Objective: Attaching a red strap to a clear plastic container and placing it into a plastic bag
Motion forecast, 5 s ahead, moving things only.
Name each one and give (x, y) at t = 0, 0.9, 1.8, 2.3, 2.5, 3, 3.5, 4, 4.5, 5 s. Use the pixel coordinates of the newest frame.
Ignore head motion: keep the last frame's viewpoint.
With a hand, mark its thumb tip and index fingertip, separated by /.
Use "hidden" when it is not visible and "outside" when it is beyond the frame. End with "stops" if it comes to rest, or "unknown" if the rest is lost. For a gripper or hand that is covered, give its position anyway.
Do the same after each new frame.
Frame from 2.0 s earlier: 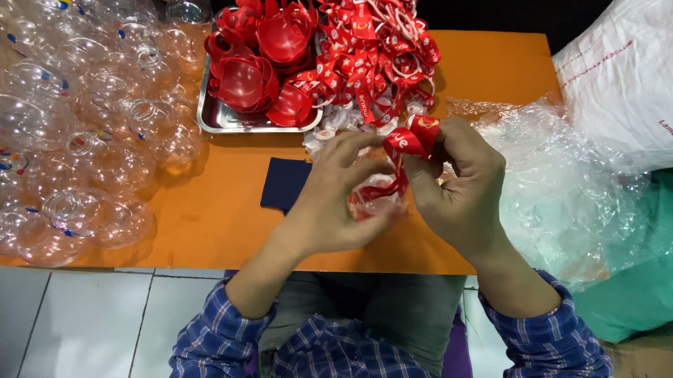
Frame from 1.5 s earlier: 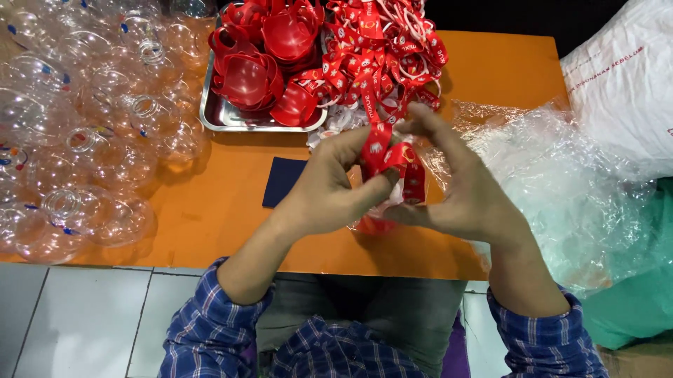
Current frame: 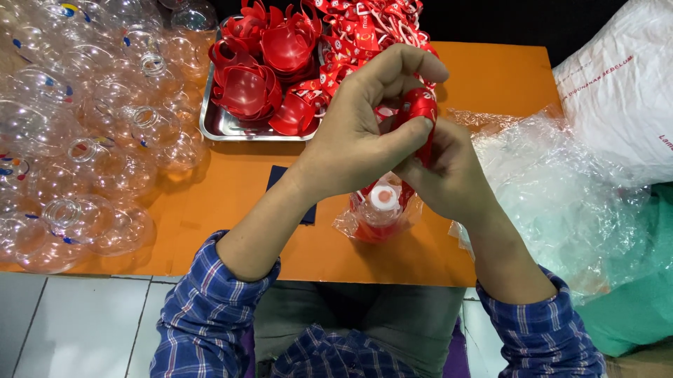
red printed strap: (416, 121) (423, 130) (411, 168) (400, 168) (398, 170) (394, 167) (392, 165) (386, 170) (380, 172) hidden
clear plastic bag: (377, 213) (377, 213) (377, 213) (377, 213) (377, 213) (372, 206) (372, 204) (369, 205) (363, 207) (359, 202)
left hand: (421, 121)/(440, 83) (413, 176)/(394, 161) (382, 185)/(390, 168) (375, 171)/(382, 154) (372, 173)/(381, 157) (382, 173)/(387, 155) (377, 167)/(389, 147) (362, 173)/(367, 168) (356, 168)/(365, 167) (359, 174)/(382, 166)
right hand: (390, 155)/(398, 155) (425, 118)/(412, 126) (434, 176)/(410, 162) (421, 171)/(405, 165) (418, 178)/(400, 168) (394, 183)/(389, 170) (396, 176)/(387, 171) (389, 177)/(378, 155) (371, 201)/(373, 201) (361, 208)/(379, 204)

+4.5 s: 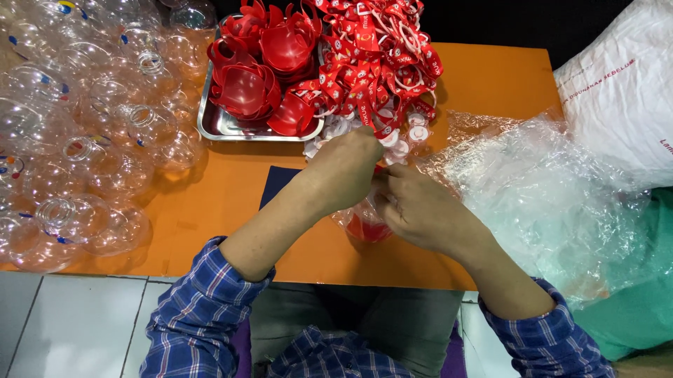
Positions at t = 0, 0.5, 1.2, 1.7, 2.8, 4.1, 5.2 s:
red printed strap: (381, 173) hidden hidden hidden (398, 187) (402, 179) (497, 84)
clear container with red base: (369, 213) (369, 213) (369, 213) (369, 213) (369, 213) (369, 213) (515, 106)
clear plastic bag: (365, 210) (362, 206) (367, 208) (370, 207) (389, 200) (397, 194) (490, 109)
left hand: (356, 169)/(366, 168) (359, 175)/(383, 166) (367, 169)/(375, 165) (361, 168)/(367, 164) (347, 166)/(377, 160) (363, 185)/(368, 186) (455, 168)/(441, 90)
right hand: (372, 202)/(374, 202) (361, 209)/(379, 206) (352, 223)/(383, 213) (348, 233)/(374, 203) (418, 235)/(418, 185) (442, 193)/(436, 189) (472, 162)/(517, 122)

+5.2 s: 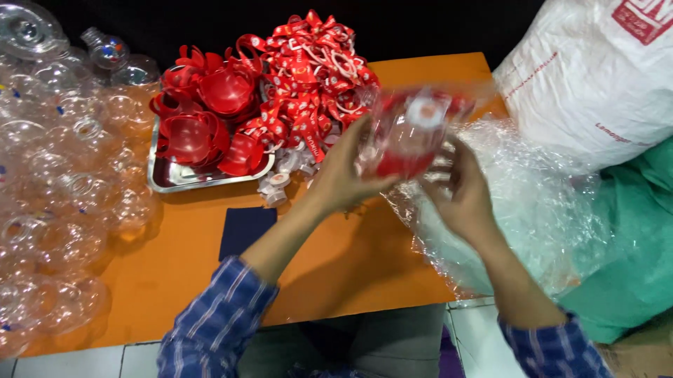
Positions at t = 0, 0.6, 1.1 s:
red printed strap: (423, 102) (490, 47) (495, 15)
clear container with red base: (410, 136) (484, 67) (491, 40)
clear plastic bag: (417, 128) (485, 62) (490, 32)
left hand: (400, 188)/(373, 115) (468, 106)/(451, 65) (470, 76)/(459, 45)
right hand: (417, 178)/(451, 134) (471, 96)/(481, 83) (467, 84)/(490, 63)

